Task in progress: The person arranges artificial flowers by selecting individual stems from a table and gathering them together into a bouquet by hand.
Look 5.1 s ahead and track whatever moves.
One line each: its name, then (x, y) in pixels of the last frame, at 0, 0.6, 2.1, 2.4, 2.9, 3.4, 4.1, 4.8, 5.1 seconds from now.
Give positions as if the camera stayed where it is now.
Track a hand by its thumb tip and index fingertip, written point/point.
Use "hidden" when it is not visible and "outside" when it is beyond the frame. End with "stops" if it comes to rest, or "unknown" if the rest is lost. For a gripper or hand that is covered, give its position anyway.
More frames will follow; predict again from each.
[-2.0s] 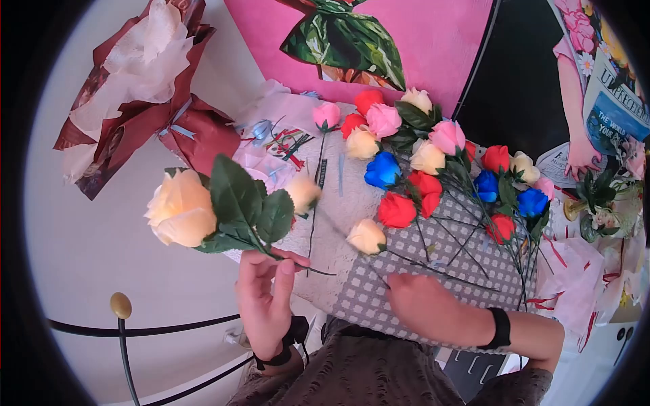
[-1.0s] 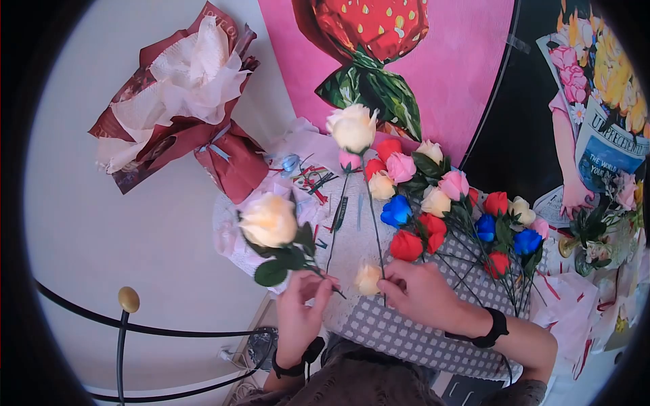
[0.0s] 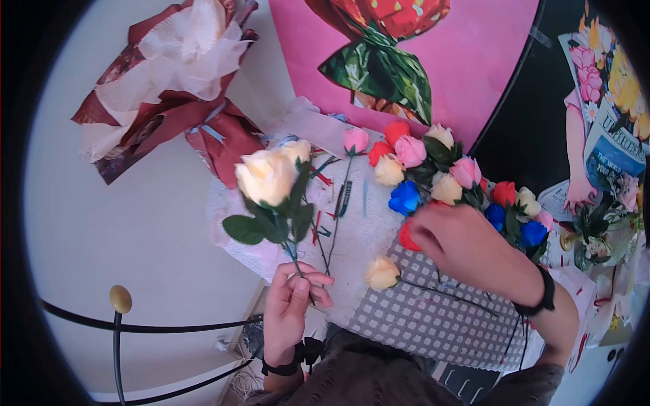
cream rose with leafy stem: (267, 178) (185, 193) (410, 114) (411, 120) (330, 125) (319, 144) (389, 116) (370, 128) (396, 146)
peach-cream rose with long stem: (382, 273) (380, 272) (314, 212) stops
blue rose: (405, 198) (405, 198) (431, 163) (435, 162) (427, 126) (351, 160) (356, 163) stops
red rose with stem: (409, 235) (409, 235) (421, 207) (418, 211) (440, 190) (352, 213) stops
red rose head with loose petal: (445, 219) (445, 219) (445, 219) (445, 219) (457, 253) (468, 261) (425, 223) (413, 234) (448, 249)
left hand: (304, 280)/(308, 266) (292, 274)/(291, 259) (415, 259)/(417, 255) (418, 260)/(422, 252) (369, 253)/(376, 244) (352, 262)/(359, 251) (398, 248)/(406, 238) (373, 242)/(378, 238) (384, 264)/(383, 257)
right hand: (421, 238)/(427, 234) (478, 315)/(477, 306) (474, 240)/(481, 235) (452, 267)/(465, 259) (474, 241)/(468, 233) (457, 249)/(457, 241) (518, 217)/(513, 209) (409, 252)/(414, 227) (453, 249)/(451, 249)

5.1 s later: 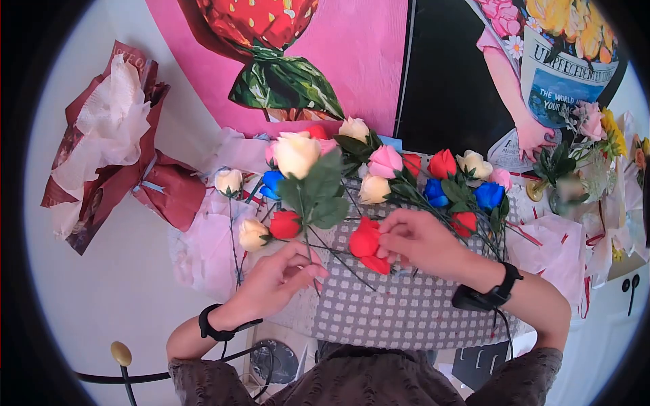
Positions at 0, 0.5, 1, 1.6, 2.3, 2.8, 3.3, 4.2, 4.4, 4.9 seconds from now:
cream rose with leafy stem: (297, 154) (266, 192) stops
red rose with stem: (285, 224) (285, 224) (285, 224) (285, 224) (285, 224) (320, 236) (320, 238) (301, 228) stops
red rose head with loose petal: (368, 244) (464, 271) (375, 287) (326, 283) (306, 283) (266, 241) (219, 158) (228, 158) stops
pink rose: (385, 161) (385, 161) (385, 161) (385, 161) (385, 161) (385, 161) (385, 161) (385, 161) (385, 161) (468, 131)
left hand: (313, 271)/(312, 264) (312, 281)/(306, 268) (374, 315)/(386, 272) (332, 308)/(334, 262) (314, 305)/(316, 260) (278, 279)/(270, 220) (235, 181)/(218, 143) (346, 335)/(361, 305) (356, 321)/(374, 293) (356, 338)/(366, 308)
right hand: (382, 240)/(382, 239) (482, 272)/(482, 269) (425, 274)/(424, 262) (476, 257)/(477, 252) (410, 262)/(407, 258) (446, 279)/(447, 274) (432, 306)/(436, 295) (427, 299)/(431, 286) (457, 245)/(465, 237) (469, 275)/(471, 275)

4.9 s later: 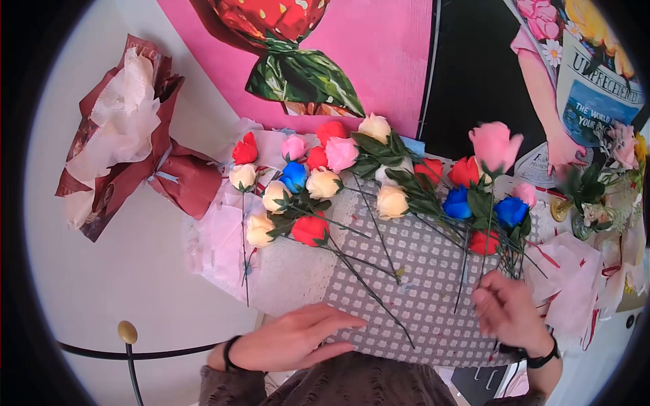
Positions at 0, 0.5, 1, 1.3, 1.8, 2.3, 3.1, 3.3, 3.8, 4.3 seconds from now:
cream rose with leafy stem: (276, 196) (276, 196) (269, 124) (308, 208) (418, 219) (443, 208) (489, 174) (487, 173) (492, 173) (476, 166)
pink rose: (495, 146) (205, 220) (236, 249) (260, 217) (333, 218) (386, 217) (379, 169) (355, 180) (340, 178) (365, 181)
left hand: (348, 351)/(362, 323) (305, 282)/(310, 280) (304, 292)/(311, 289) (350, 299)/(356, 286) (377, 294)/(394, 262) (407, 279)/(421, 259) (419, 302)/(422, 294) (414, 313)/(418, 303) (418, 323)/(423, 315) (429, 322)/(439, 316)
right hand: (475, 301)/(478, 301) (371, 267)/(381, 254) (382, 235)/(394, 241) (379, 317)/(386, 310) (419, 299)/(425, 272) (422, 268)/(422, 253) (445, 264)/(441, 253) (444, 268)/(438, 264) (454, 276)/(460, 258) (449, 282)/(467, 265)

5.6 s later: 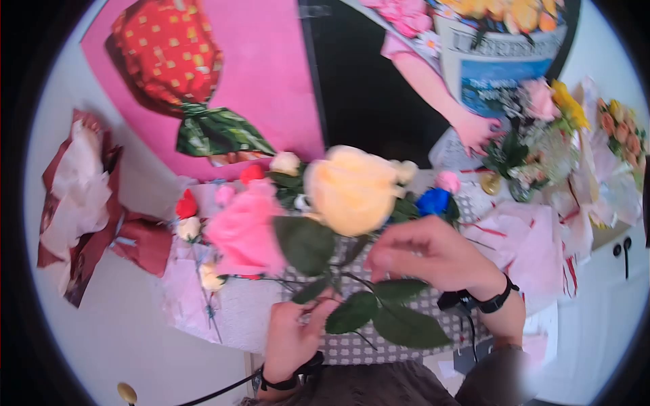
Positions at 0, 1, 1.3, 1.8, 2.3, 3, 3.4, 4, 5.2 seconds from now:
cream rose with leafy stem: (351, 191) (319, 240) (358, 258) (327, 214) (347, 200) (359, 202) (371, 203) (354, 199) (363, 204)
pink rose: (247, 229) (250, 243) (263, 278) (279, 233) (293, 219) (308, 221) (316, 222) (300, 222) (316, 221)
small yellow-handled cutters: hidden hidden hidden (404, 294) (357, 298) (359, 284) stops
green leaf sprig: (391, 313) (335, 317) (362, 332) (368, 275) (391, 266) (395, 267) (403, 274) (397, 267) (390, 254)
left hand: (331, 304)/(330, 293) (291, 322)/(292, 320) (290, 322)/(290, 319) (307, 322)/(309, 317) (329, 319)/(330, 313) (336, 319)/(336, 313) (340, 322)/(340, 316) (338, 321)/(338, 313) (334, 321)/(337, 315)
right hand: (382, 253)/(372, 259) (461, 273)/(452, 259) (449, 252)/(444, 241) (412, 303)/(404, 286) (356, 303)/(351, 302) (358, 291)/(362, 303) (359, 291)/(357, 307) (362, 291)/(361, 304) (354, 290)/(363, 305)

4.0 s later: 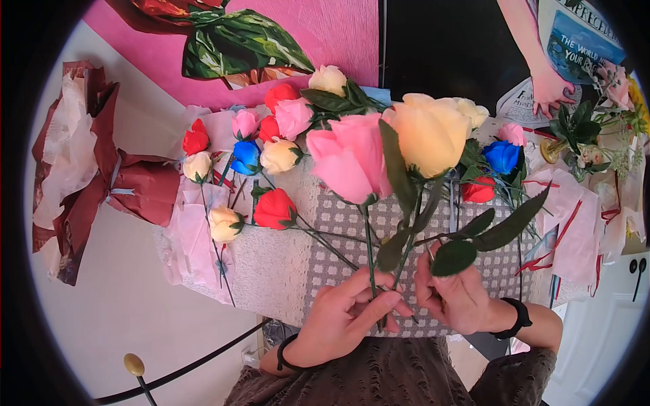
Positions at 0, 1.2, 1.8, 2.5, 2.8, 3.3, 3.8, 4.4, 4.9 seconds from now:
cream rose with leafy stem: (429, 135) (439, 143) (430, 152) (418, 142) (422, 137) (428, 125) (489, 158) (468, 130) (490, 154)
pink rose: (350, 157) (371, 158) (368, 164) (347, 155) (344, 151) (334, 146) (371, 185) (372, 145) (357, 154)
small yellow-handled cutters: (429, 254) (423, 253) (421, 258) (448, 270) hidden hidden hidden (452, 292) hidden
green leaf sprig: (475, 234) (466, 216) (455, 219) (436, 201) (474, 253) (403, 320) (422, 329) hidden hidden
left hand: (392, 299)/(392, 287) (385, 297)/(388, 287) (385, 298)/(384, 289) (379, 302)/(385, 293) (383, 307)/(392, 298) (380, 313)/(394, 281) (378, 290)/(384, 279) (381, 298)/(390, 290) (369, 303)/(383, 301)
right hand: (440, 267)/(427, 279) (428, 264)/(426, 280) (415, 268)/(416, 276) (407, 276)/(418, 252) (413, 257)/(420, 235) (442, 273)/(428, 268) (435, 293)/(431, 272) (455, 274)/(445, 236) (431, 265)/(426, 260)

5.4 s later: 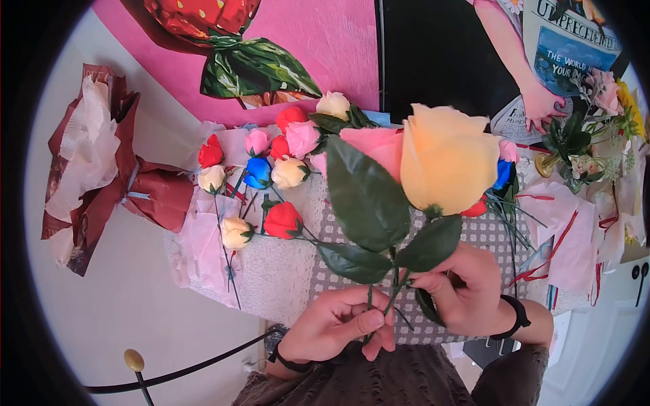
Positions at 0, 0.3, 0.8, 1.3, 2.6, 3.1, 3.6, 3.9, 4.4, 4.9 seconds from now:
cream rose with leafy stem: (447, 159) (436, 146) (442, 141) (461, 148) (353, 137) (365, 146) (385, 152) (400, 158) (407, 162) (346, 153)
pink rose: (373, 150) (370, 148) (344, 153) (343, 155) (284, 159) (291, 167) (301, 172) (316, 173) (322, 175) (289, 171)
small yellow-handled cutters: hidden hidden (435, 280) hidden (428, 272) (398, 293) (398, 265) (395, 259) (398, 261) (393, 249)
green leaf sprig: hidden hidden hidden hidden (407, 203) (423, 216) (433, 218) (443, 228) (447, 218) (454, 145)
left hand: (381, 315)/(383, 322) (379, 315)/(392, 320) (374, 302)/(388, 302) (374, 302)/(387, 299) (347, 281)/(358, 272) (353, 284)/(361, 271) (361, 291)/(370, 280) (365, 296)/(377, 286) (371, 300)/(378, 281) (348, 283)/(352, 268)
right hand: (411, 280)/(412, 271) (415, 280)/(418, 269) (425, 259)/(428, 246) (430, 267)/(430, 252) (438, 287)/(445, 266) (404, 304)/(414, 286) (392, 280)/(382, 276) (400, 267)/(396, 287) (404, 264)/(403, 289) (388, 264)/(403, 266)

